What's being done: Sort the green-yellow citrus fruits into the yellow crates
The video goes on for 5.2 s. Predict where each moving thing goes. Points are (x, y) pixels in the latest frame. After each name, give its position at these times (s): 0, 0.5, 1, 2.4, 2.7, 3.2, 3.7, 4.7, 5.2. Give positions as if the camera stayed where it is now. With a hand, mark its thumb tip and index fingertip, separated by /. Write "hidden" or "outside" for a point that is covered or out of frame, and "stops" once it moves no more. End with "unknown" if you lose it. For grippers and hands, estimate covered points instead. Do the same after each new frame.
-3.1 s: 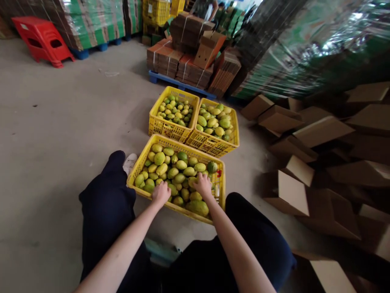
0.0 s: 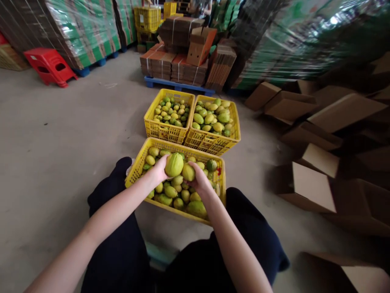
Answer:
large ribbed green-yellow citrus: hidden (172, 157) (173, 165) (199, 165) (200, 165) (203, 158) (204, 152) (206, 165) (202, 165)
small yellow-green citrus: (188, 172) (197, 163) hidden (176, 158) (176, 155) (181, 150) (182, 149) (167, 157) (168, 153)
right hand: (187, 157)/(180, 166) (199, 155)/(190, 151) (164, 172)/(176, 155) (200, 153)/(193, 156) (206, 156)/(196, 158) (197, 154)/(205, 150) (197, 159)/(214, 145) (215, 149)/(199, 155) (212, 153)/(205, 156)

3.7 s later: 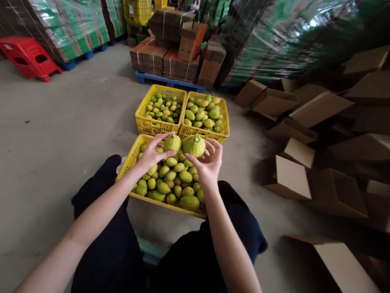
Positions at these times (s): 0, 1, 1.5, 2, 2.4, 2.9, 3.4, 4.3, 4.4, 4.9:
large ribbed green-yellow citrus: (194, 146) (196, 160) (192, 160) (191, 160) (194, 159) (190, 157) (188, 156) (198, 148) (200, 147) (194, 149)
small yellow-green citrus: (172, 144) (159, 153) (160, 149) (159, 150) (160, 155) (162, 150) (164, 147) (167, 142) (168, 141) (173, 147)
left hand: (177, 152)/(173, 135) (157, 142)/(165, 141) (156, 138)/(160, 141) (154, 140)/(164, 139) (153, 144)/(164, 144) (156, 142)/(167, 143) (158, 139)/(174, 148) (172, 147)/(164, 136) (173, 149)/(164, 134) (173, 155)/(167, 137)
right hand: (187, 154)/(203, 140) (205, 143)/(190, 150) (202, 148)/(196, 151) (199, 152)/(196, 151) (197, 156)/(191, 150) (194, 153)/(188, 148) (194, 148)/(185, 148) unknown

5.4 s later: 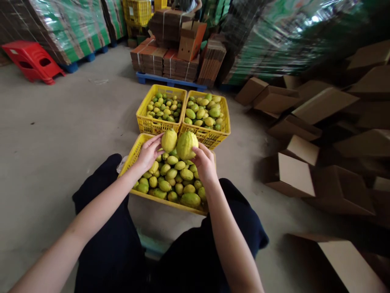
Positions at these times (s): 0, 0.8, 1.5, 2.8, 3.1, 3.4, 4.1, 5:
large ribbed green-yellow citrus: (187, 145) (193, 151) (187, 152) (191, 151) (192, 147) (191, 147) (191, 142) (189, 153)
small yellow-green citrus: (169, 141) (175, 144) (170, 147) (175, 145) (173, 146) (171, 144) (171, 137) (161, 144)
left hand: (164, 138)/(165, 135) (171, 143)/(171, 145) (170, 140)/(174, 141) (178, 149)/(174, 140) (179, 160)/(172, 139) (177, 155)/(170, 138) (167, 141)/(166, 133) (156, 138)/(170, 141)
right hand: (192, 146)/(190, 143) (201, 139)/(195, 141) (190, 144)/(185, 144) (191, 145)/(193, 142) (184, 154)/(197, 140) (188, 154)/(193, 140) (190, 148)/(197, 140) (197, 144)/(189, 145)

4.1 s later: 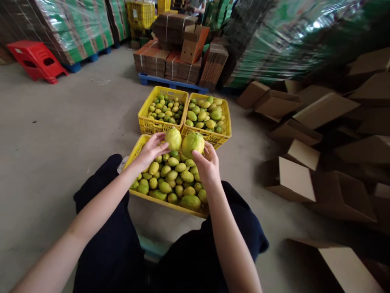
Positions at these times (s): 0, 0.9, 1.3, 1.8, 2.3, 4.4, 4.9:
large ribbed green-yellow citrus: (193, 145) (190, 155) (186, 152) (191, 156) (192, 155) (206, 145) hidden
small yellow-green citrus: (173, 139) (162, 146) (162, 144) (163, 146) (166, 150) hidden hidden
left hand: (169, 143)/(167, 135) (158, 140)/(171, 143) (156, 137)/(166, 136) (156, 135)/(169, 139) (162, 140)/(176, 140) (159, 188)/(162, 187) (157, 193)/(161, 190)
right hand: (192, 151)/(199, 142) (199, 146)/(190, 148) (197, 148)/(190, 149) (199, 143)/(188, 147) (201, 143)/(192, 147) (208, 138)/(206, 140) (222, 127)/(221, 127)

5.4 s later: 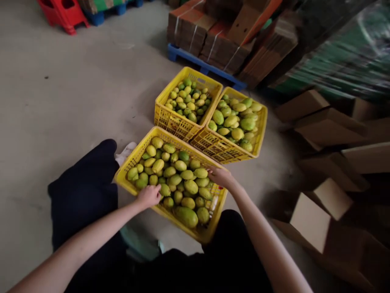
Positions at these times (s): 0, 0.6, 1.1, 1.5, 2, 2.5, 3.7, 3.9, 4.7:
spotted green-yellow citrus: (188, 174) (185, 174) (217, 200) (245, 213) (228, 201) (209, 186) (195, 195) (195, 195) (204, 180)
oval pale yellow citrus: (158, 165) (158, 165) (158, 165) (156, 167) (175, 168) (179, 167) (178, 180) (178, 180) (182, 172)
left hand: (159, 193)/(160, 191) (159, 190)/(159, 189) (151, 172)/(158, 164) (159, 170)/(164, 166) (174, 167)/(176, 175) (185, 155)/(192, 162) (178, 168)/(186, 178) (178, 168)/(187, 179) (187, 155)/(189, 165)

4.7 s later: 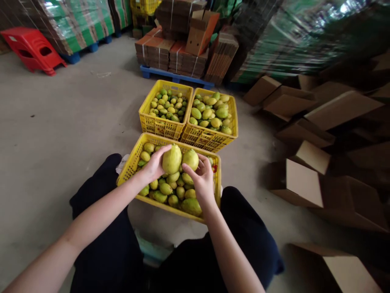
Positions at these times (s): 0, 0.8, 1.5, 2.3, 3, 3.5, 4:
spotted green-yellow citrus: (190, 160) (174, 177) (178, 156) (164, 155) (167, 158) (168, 163) (167, 161)
oval pale yellow citrus: (172, 160) (169, 167) (196, 162) (195, 166) (196, 170) (195, 170) (199, 170)
left hand: (171, 143)/(175, 152) (175, 149)/(182, 155) (186, 167)/(183, 148) (164, 144)/(173, 148) (170, 146)/(174, 150) (172, 152)/(175, 150) (164, 155)/(167, 152)
right hand: (182, 165)/(191, 156) (161, 174)/(172, 155) (184, 167)/(199, 154) (204, 158)/(198, 154) (203, 160)/(196, 160) (199, 161)/(192, 160) (204, 162)/(197, 160)

